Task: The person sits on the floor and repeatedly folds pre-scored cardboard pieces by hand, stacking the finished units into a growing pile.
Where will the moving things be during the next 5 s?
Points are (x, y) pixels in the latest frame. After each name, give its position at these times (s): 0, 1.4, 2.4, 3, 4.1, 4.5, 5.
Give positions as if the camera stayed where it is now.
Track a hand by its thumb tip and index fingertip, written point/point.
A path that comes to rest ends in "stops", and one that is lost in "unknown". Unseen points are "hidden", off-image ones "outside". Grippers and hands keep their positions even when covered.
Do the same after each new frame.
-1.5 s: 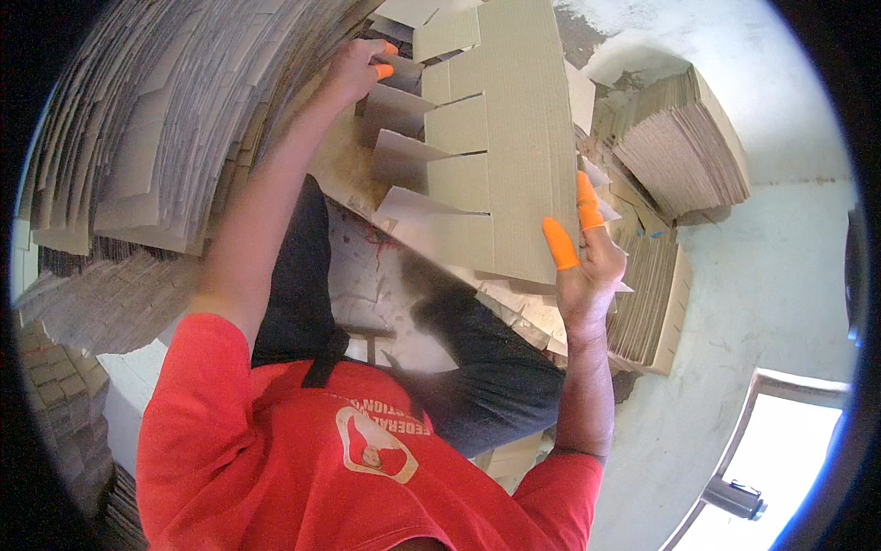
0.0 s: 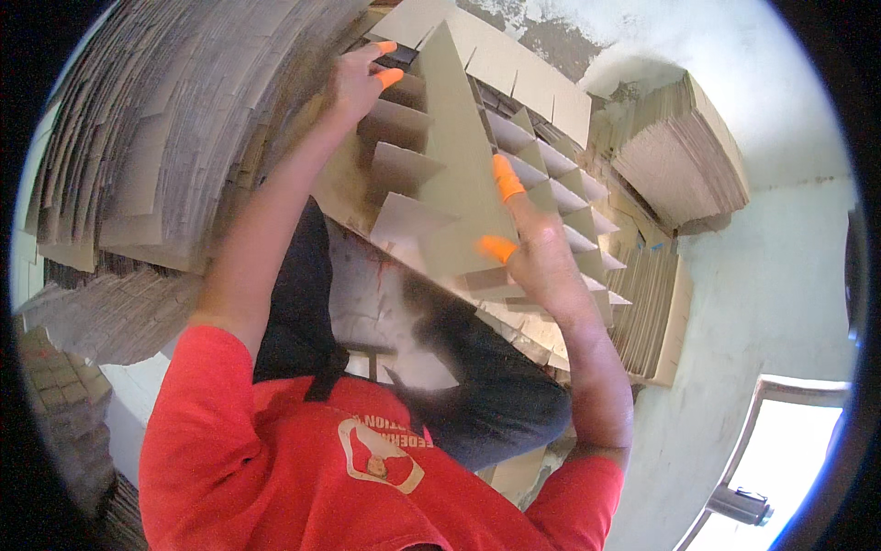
cardboard divider grid: (516, 200) (466, 194) hidden hidden hidden hidden hidden
stack of short slotted cardboard sheets: (650, 314) (650, 314) (650, 314) (650, 314) (650, 314) (636, 333) (656, 317)
left hand: (401, 73)/(394, 53) (437, 169)/(478, 132) unknown
right hand: (495, 237)/(501, 165) (505, 233)/(515, 212) (591, 308)/(607, 296) (623, 320)/(634, 311) (662, 395)/(641, 387) (665, 381)/(656, 373) (650, 373)/(641, 369)

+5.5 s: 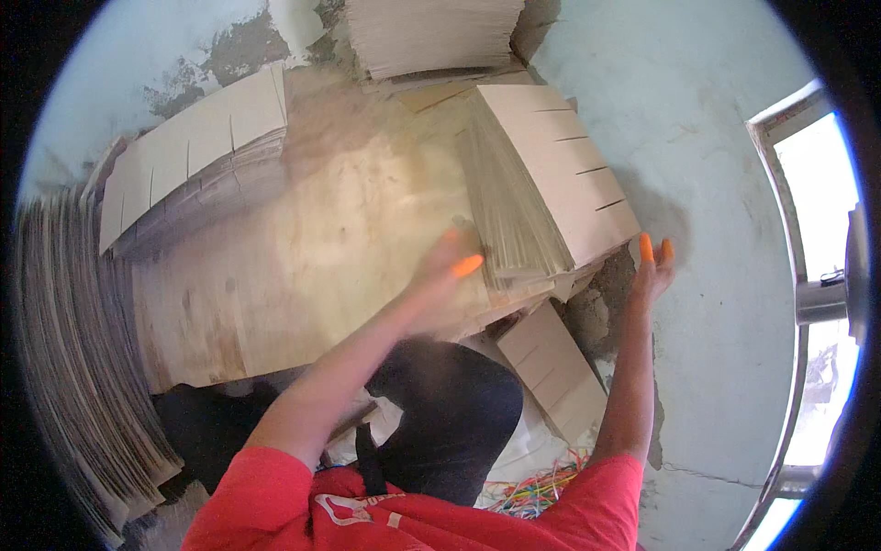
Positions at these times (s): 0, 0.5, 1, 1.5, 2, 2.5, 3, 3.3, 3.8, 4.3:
short slotted cardboard sheet: (562, 168) (557, 161) (598, 45) (360, 151) (397, 109) (309, 167) (297, 135) (361, 141) (364, 129) (371, 127)
long slotted cardboard strip: (190, 149) (190, 149) (190, 149) (190, 143) (189, 186) (186, 209) (243, 315) (257, 296) (248, 296) (249, 293)
left hand: (475, 259)/(451, 226) (358, 332)/(350, 301) (210, 173)/(187, 145) (202, 148)/(211, 138) (239, 188)/(245, 153) (233, 228)/(245, 194) (266, 282)/(270, 242) (216, 167)/(195, 133) (224, 167)/(222, 150) (230, 141)/(233, 126)
right hand: (645, 236)/(654, 232) (528, 217)/(541, 210) (608, 134)/(625, 110) (391, 198)/(391, 187) (387, 193)/(377, 186) (307, 207)/(331, 212) (313, 225)/(321, 213) (341, 237)/(347, 229) (335, 246)/(332, 228) (351, 245)/(338, 229)

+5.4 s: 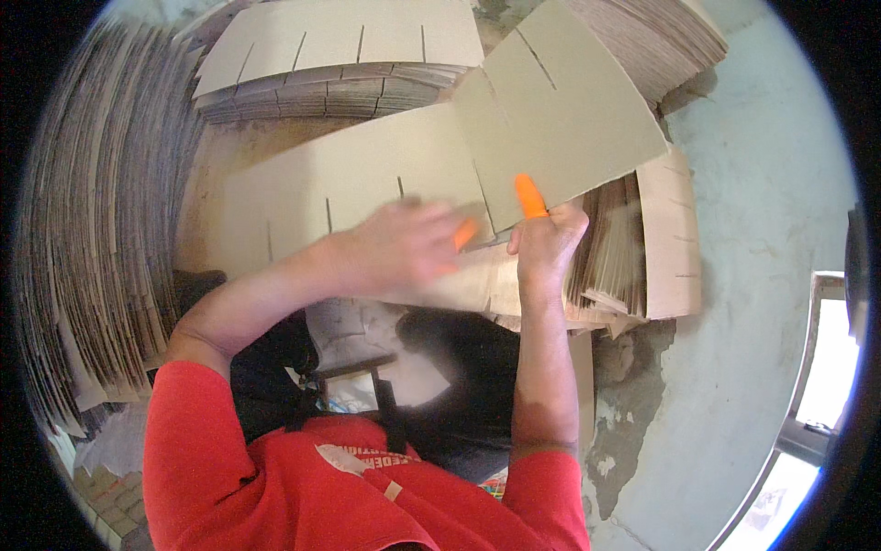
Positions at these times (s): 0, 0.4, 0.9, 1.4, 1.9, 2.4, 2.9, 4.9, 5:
short slotted cardboard sheet: (551, 117) (529, 111) (534, 120) (540, 118) (548, 123) (549, 123) (542, 125) (501, 212) (501, 212)
long slotted cardboard strip: (365, 186) (364, 205) (363, 210) (369, 213) hidden hidden hidden hidden hidden
long slotted cardboard strip: (337, 37) (331, 41) (330, 74) (328, 79) (369, 163) (388, 187) (389, 190) hidden hidden
left hand: (443, 264)/(459, 228) (366, 70)/(372, 52) (392, 84)/(412, 59) (396, 77)/(408, 54) (442, 219)/(453, 198) (367, 69)/(380, 31) (384, 43)/(399, 24) (193, 253)/(138, 218) (183, 256)/(136, 228)
right hand: (530, 210)/(521, 187) (490, 197)/(495, 189) (500, 209)/(498, 196) (515, 203)/(501, 187) (527, 182)/(535, 184) (527, 191)/(533, 185) (519, 194)/(525, 184) (528, 245)/(559, 190) (524, 270)/(549, 217)

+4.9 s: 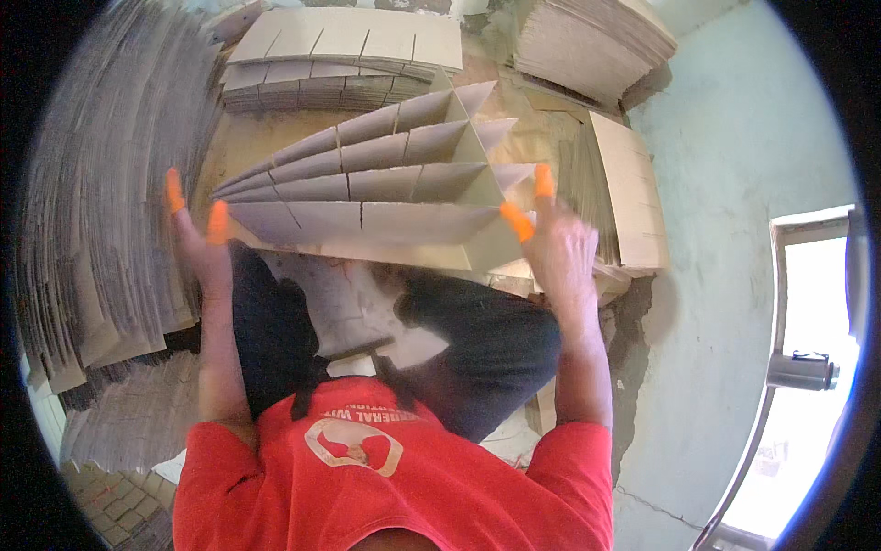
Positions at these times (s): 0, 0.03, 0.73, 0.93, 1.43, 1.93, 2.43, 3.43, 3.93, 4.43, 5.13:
cardboard divider grid: (385, 176) (385, 176) (404, 175) (405, 173) (413, 175) (413, 175) (386, 177) (365, 176) (359, 177) (372, 180) (376, 178)
short slotted cardboard sheet: (630, 190) (630, 190) (630, 190) (630, 190) (644, 185) (658, 175) (581, 143) (529, 146) (503, 158) (499, 159) (463, 157)
left hand: (240, 193)/(190, 155) (228, 196)/(182, 168) (194, 114)/(214, 100) (192, 120)/(213, 106) (175, 170)/(178, 146) (265, 201)/(254, 159) (425, 225)/(432, 194) (431, 219)/(436, 209) (436, 197)/(427, 181) (370, 97)/(371, 90) (374, 94)/(371, 90)
right hand: (527, 196)/(549, 153) (525, 217)/(542, 173) (560, 246)/(568, 205) (614, 229)/(641, 200) (632, 237)/(641, 206) (659, 228)/(668, 205) (652, 186)/(680, 116) (601, 184)/(614, 109) (570, 199)/(583, 121) (568, 201)/(579, 122) (515, 206)/(504, 121)

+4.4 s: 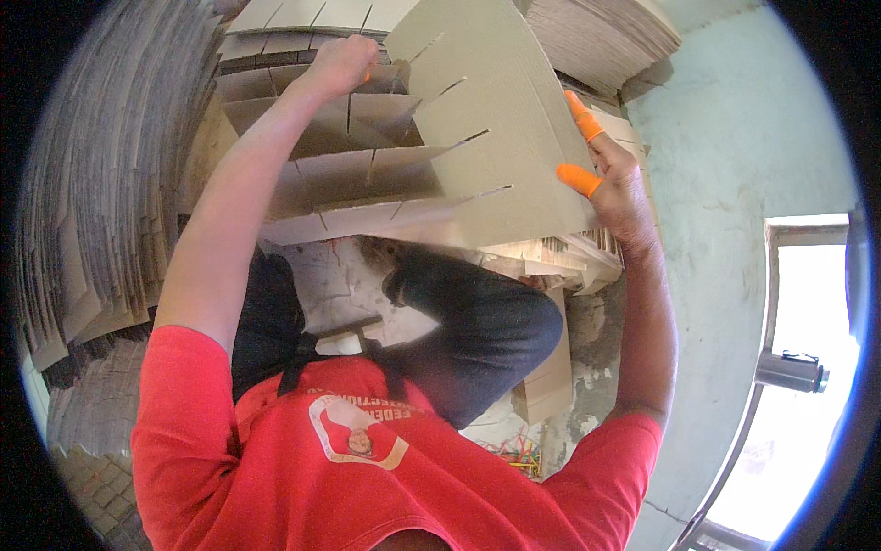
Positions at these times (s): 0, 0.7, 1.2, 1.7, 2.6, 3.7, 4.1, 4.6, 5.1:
cardboard divider grid: (358, 154) (363, 153) (375, 152) (379, 147) (418, 147) (398, 150) (319, 147) (311, 147) (358, 151)
short slotted cardboard sheet: (489, 131) (452, 128) (447, 132) (453, 127) (439, 149) (439, 149) hidden hidden hidden
short slotted cardboard sheet: hidden (624, 182) (624, 182) (624, 182) (624, 182) (636, 137) (469, 115) (444, 118) (391, 132)
left hand: (359, 71)/(361, 64) (363, 68)/(360, 64) (355, 67)/(354, 62) (355, 60)/(351, 57) (394, 114)/(424, 74) (321, 196)/(329, 146) (347, 204)/(354, 192) (351, 196)/(361, 185) (354, 189)/(364, 180)
right hand: (558, 175)/(571, 97) (504, 178)/(495, 94) (492, 193)/(477, 120) (494, 176)/(483, 102) (607, 242)/(627, 200) (672, 178)/(689, 155) (567, 140)/(578, 85) (532, 133)/(533, 82) (435, 163)/(424, 106)

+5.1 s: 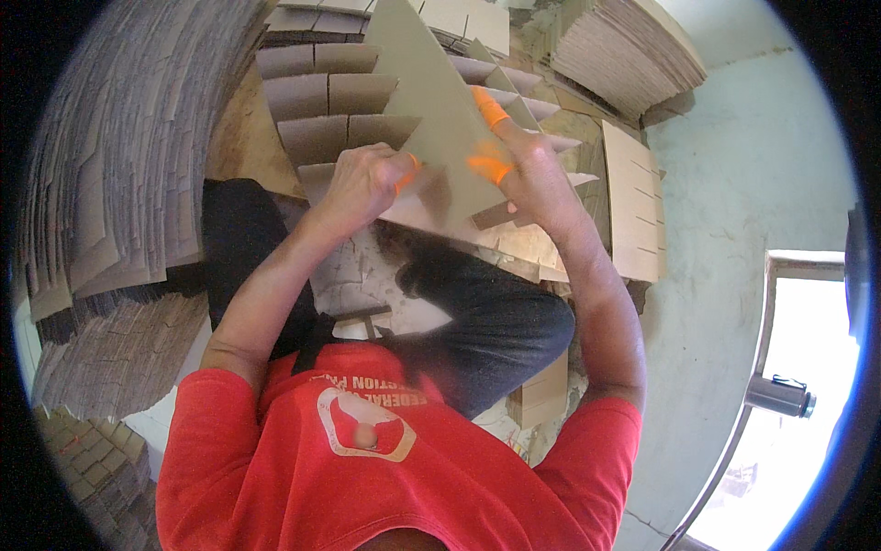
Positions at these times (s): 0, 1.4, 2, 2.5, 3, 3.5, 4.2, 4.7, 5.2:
cardboard divider grid: (406, 138) (499, 174) (511, 178) (478, 165) (374, 141) (316, 137) (324, 140) (407, 143) (407, 129)
short slotted cardboard sheet: (633, 200) (645, 221) (640, 206) (629, 201) (572, 182) (401, 143) (392, 130) (348, 134) (344, 137)
left hand: (398, 173)/(408, 166) (416, 163)/(436, 133) (433, 168)/(455, 142) (367, 163)/(384, 126) (331, 192)/(334, 159) (335, 184)/(337, 170) (339, 185)/(343, 171) (347, 182)/(350, 168) (344, 180)/(348, 139)
right hand: (483, 158)/(481, 104) (597, 226)/(603, 210) (593, 201)/(603, 195) (657, 202)/(668, 185) (582, 154)/(613, 77) (514, 126)/(524, 38) (488, 123)/(475, 56) (420, 174)/(389, 102) (408, 144)/(411, 95)

